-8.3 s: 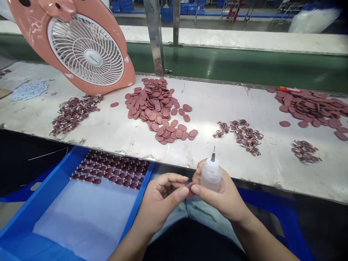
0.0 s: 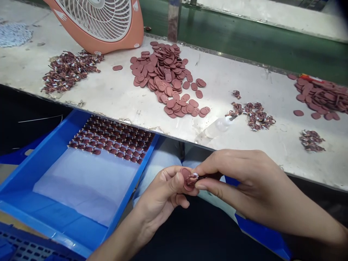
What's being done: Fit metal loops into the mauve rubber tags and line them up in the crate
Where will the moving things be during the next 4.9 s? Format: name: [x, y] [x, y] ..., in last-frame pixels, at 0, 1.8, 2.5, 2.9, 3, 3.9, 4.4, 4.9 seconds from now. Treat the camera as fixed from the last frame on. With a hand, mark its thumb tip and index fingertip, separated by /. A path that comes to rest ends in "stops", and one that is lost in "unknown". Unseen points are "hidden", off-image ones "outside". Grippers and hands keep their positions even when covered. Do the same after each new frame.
mauve oval rubber tag: [187, 179] [184, 176] [182, 174] [174, 176] [172, 175] [165, 167] [166, 169] [170, 165]
small metal loop piece: [193, 178] hidden [185, 174] [177, 170] [175, 170] [168, 163] [169, 164] [171, 160]
left hand: [183, 172]/[190, 182] [182, 178]/[189, 180] [178, 166]/[188, 173] [163, 167]/[179, 171] [161, 166]/[177, 171] [157, 161]/[168, 162] [160, 160]/[167, 163] [165, 154]/[170, 160]

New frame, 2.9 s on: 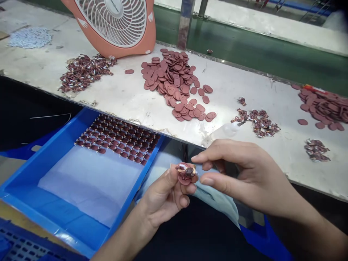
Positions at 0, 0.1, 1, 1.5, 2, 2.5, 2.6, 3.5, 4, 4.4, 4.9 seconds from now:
mauve oval rubber tag: [185, 175] [183, 175] [174, 167] [175, 169] [178, 165] [181, 162] [181, 162] [181, 161] [168, 146] [153, 149] [104, 158]
small metal loop piece: [188, 170] [186, 170] [178, 163] [179, 165] [181, 161] [183, 157] [183, 157] [183, 157] [164, 158] [146, 157] [98, 161]
left hand: [174, 166]/[188, 172] [173, 166]/[187, 171] [168, 161]/[177, 162] [170, 160]/[176, 163] [174, 155]/[179, 161] [176, 152]/[181, 160] [175, 152]/[180, 160] [173, 152]/[182, 159] [166, 165]/[160, 162] [149, 157]/[149, 159] [100, 158]/[98, 157]
right hand: [198, 176]/[192, 166] [193, 181]/[186, 168] [180, 168]/[176, 168] [180, 170]/[176, 170] [181, 166]/[182, 168] [180, 170]/[183, 166] [180, 169]/[182, 165] [182, 168]/[181, 162] [171, 162]/[168, 154] [160, 168]/[156, 161] [185, 167]/[180, 165]

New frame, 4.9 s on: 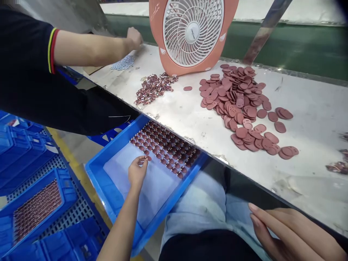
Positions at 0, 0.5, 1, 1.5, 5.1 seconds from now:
mauve oval rubber tag: [148, 158] [149, 156] [149, 155] [143, 151] [148, 154]
small metal loop piece: [144, 159] [145, 158] [145, 156] [140, 152] [145, 156]
right hand: [251, 212]/[250, 209] [252, 208]/[250, 205] [255, 204]/[252, 201] [256, 204]/[253, 200] unknown

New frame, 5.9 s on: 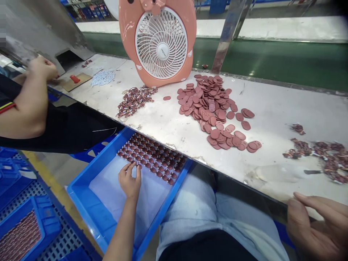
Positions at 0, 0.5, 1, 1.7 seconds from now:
clear plastic glue bottle: [279, 173] [266, 171] [267, 174] [252, 222]
left hand: [138, 165]/[135, 163] [208, 146]/[208, 136] [219, 139]/[220, 135] [262, 229]/[252, 247]

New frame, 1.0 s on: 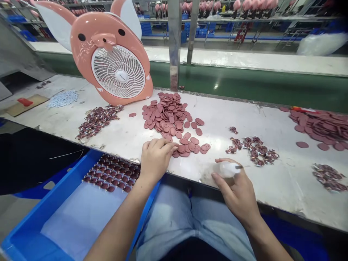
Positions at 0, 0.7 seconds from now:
clear plastic glue bottle: [223, 171] [214, 219]
left hand: [175, 149]/[178, 145] [199, 221]/[201, 242]
right hand: [216, 174]/[220, 162] [211, 235]/[203, 224]

